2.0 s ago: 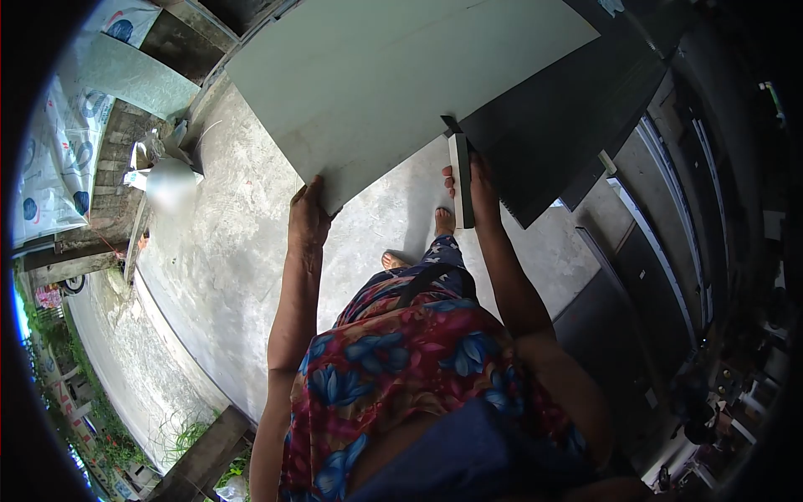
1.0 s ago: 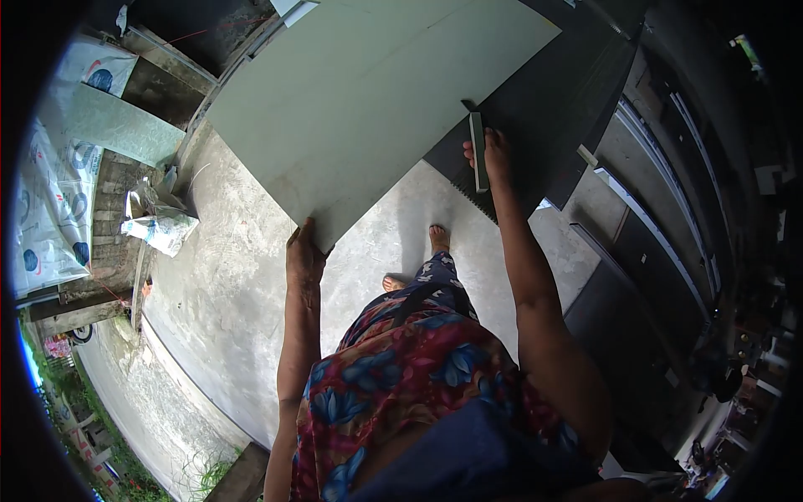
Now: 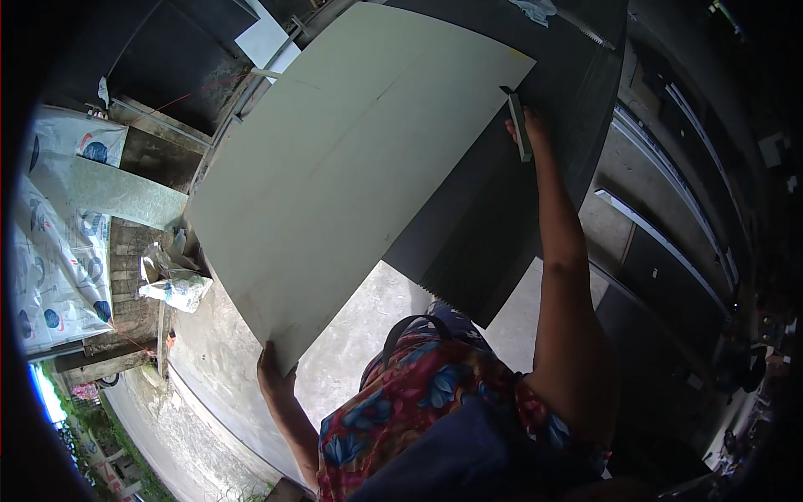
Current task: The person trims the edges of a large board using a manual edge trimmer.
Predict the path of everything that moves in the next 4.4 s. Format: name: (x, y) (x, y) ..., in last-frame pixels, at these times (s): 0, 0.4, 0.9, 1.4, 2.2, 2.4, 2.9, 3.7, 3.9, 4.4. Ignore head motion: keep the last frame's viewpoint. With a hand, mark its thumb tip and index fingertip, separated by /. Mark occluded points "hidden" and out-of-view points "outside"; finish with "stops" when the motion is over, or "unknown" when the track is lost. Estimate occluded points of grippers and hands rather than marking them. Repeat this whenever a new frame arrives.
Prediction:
large gray-green board: (345, 151) (344, 155) (334, 165) (315, 191) (291, 223) (287, 227) (285, 227) (304, 203) (306, 202) (324, 168)
green and white block edge trimmer with blade: (519, 125) (495, 166) (448, 232) (406, 286) (357, 354) (373, 335) (347, 365) (372, 344) (415, 279) (435, 260)
left hand: (291, 356)/(273, 339) (293, 359)/(270, 338) (282, 340)/(280, 330) (271, 330)/(284, 324) (278, 327)/(291, 319) (278, 328)/(291, 321) (280, 326)/(292, 317) (285, 326)/(296, 319) (285, 326)/(295, 320) (315, 334)/(304, 320)
right hand: (524, 107)/(514, 112) (502, 142)/(491, 151) (455, 205)/(445, 211) (411, 260)/(403, 262) (361, 324)/(356, 325) (375, 312)/(367, 313) (352, 341)/(346, 340) (373, 313)/(366, 317) (420, 256)/(409, 259) (437, 231)/(425, 237)

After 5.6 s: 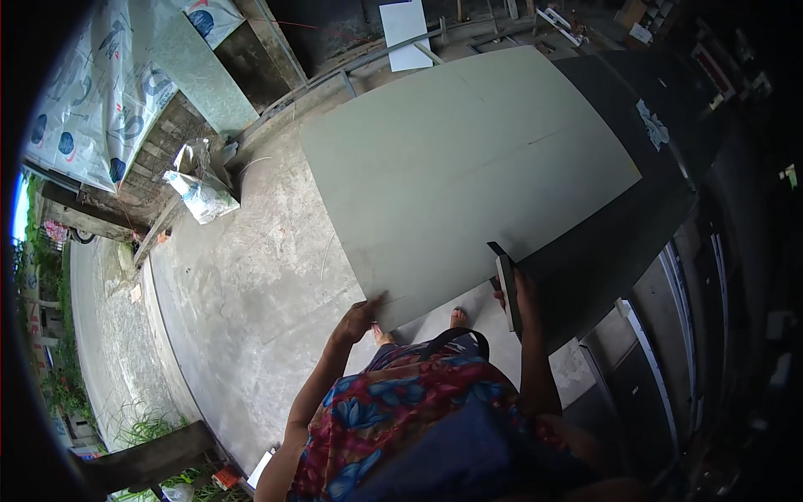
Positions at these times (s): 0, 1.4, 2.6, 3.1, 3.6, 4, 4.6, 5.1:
large gray-green board: (454, 173) (493, 181) (502, 178) (532, 180) (461, 207) (410, 212) (440, 119) (498, 73)
green and white block edge trimmer with blade: (508, 290) (583, 258) (635, 238) stops
left hand: (378, 295)/(387, 306) (398, 283)/(395, 286) (395, 281)/(389, 284) (343, 288)/(363, 286) (148, 350)/(274, 335) (145, 359)/(277, 335) (154, 266)/(161, 211) (124, 123)/(143, 117)
right hand: (519, 270)/(506, 275) (600, 234)/(592, 233) (592, 211)/(578, 209) (655, 141)/(647, 127) unknown

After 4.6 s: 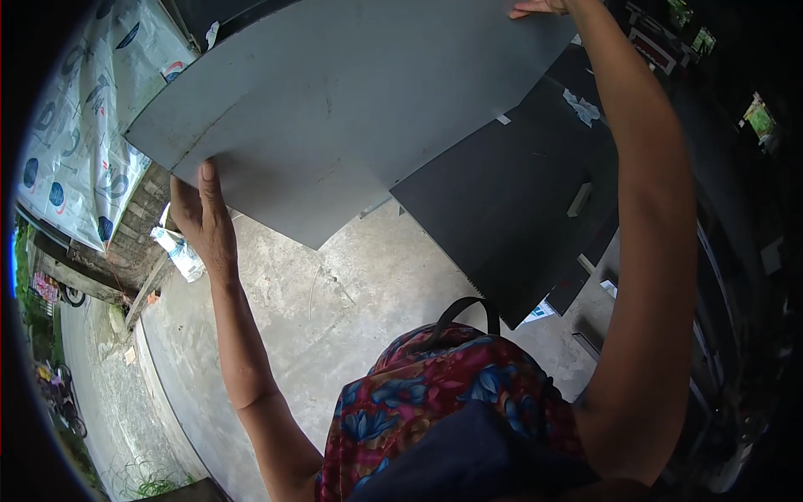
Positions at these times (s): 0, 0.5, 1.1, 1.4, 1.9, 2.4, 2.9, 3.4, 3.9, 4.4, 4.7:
large gray-green board: (358, 94) (393, 71) (378, 77) (373, 71) (383, 67) (388, 64) (384, 56) (375, 59) (369, 64) (354, 71) (346, 75)
green and white block edge trimmer with blade: (580, 200) (580, 200) (580, 200) (579, 198) (594, 127) (574, 9) outside outside outside outside (316, 24)
left hand: (205, 160)/(204, 152) (173, 113)/(176, 121) (164, 115)/(163, 130) (160, 127)/(164, 128) (170, 114)/(171, 117) (172, 116)/(173, 121) (179, 105)/(193, 114) (183, 104)/(196, 111) (185, 101)/(199, 107) (188, 97)/(201, 101) (189, 96)/(203, 101)
right hand: outside (569, 26)/(579, 23) (580, 194)/(595, 203) (578, 197)/(588, 199) (596, 125)/(587, 120) (562, 4)/outside outside outside outside (378, 0)/outside (303, 31)/outside

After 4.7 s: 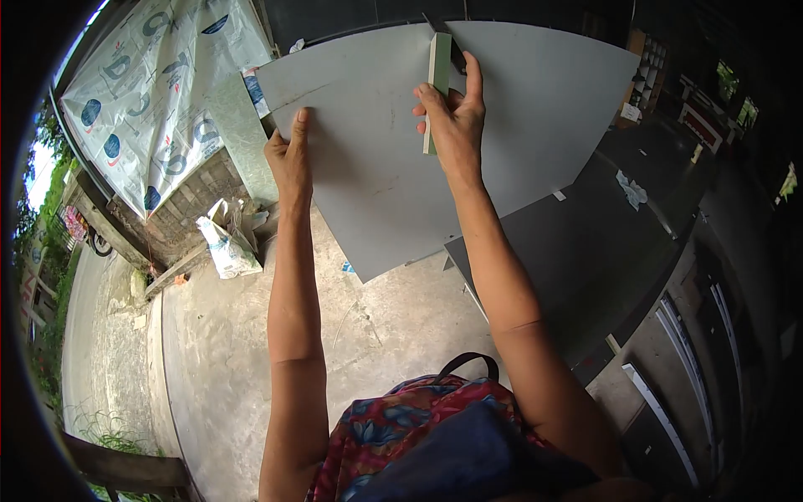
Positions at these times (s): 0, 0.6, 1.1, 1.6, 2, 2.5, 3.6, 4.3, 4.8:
large gray-green board: (445, 136) (438, 138) (440, 139) (433, 135) (434, 138) (436, 129) (461, 117) (451, 121) (451, 119)
green and white block edge trimmer with blade: (438, 88) (300, 116) (342, 106) (309, 111) (336, 104) (328, 109) (630, 79) (614, 76) (587, 70)
left hand: (302, 111)/(310, 120) (306, 113)/(313, 128) (305, 109)/(312, 131) (305, 110)/(313, 124) (304, 106)/(309, 128) (300, 103)/(308, 109) (262, 117)/(250, 126) (255, 122)/(241, 132) (257, 121)/(251, 126)
right hand: (421, 88)/(463, 60) (292, 136)/(331, 76) (325, 118)/(374, 72) (298, 128)/(342, 75) (317, 114)/(365, 71) (316, 147)/(360, 87) (630, 68)/(643, 75) (616, 61)/(622, 58) (586, 56)/(594, 52)

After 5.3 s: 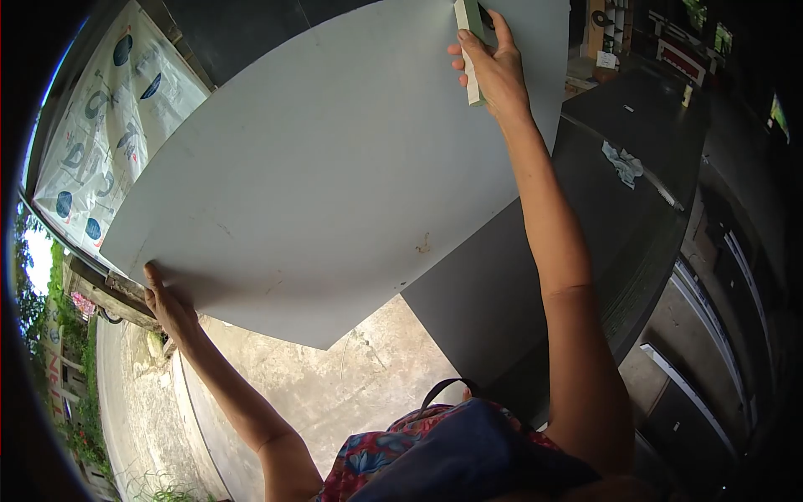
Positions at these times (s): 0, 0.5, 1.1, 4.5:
green and white block edge trimmer with blade: (472, 50) (469, 47) (304, 104) hidden
right hand: (457, 33)/(481, 14) (460, 31)/(484, 13) (294, 141)/(325, 80) unknown

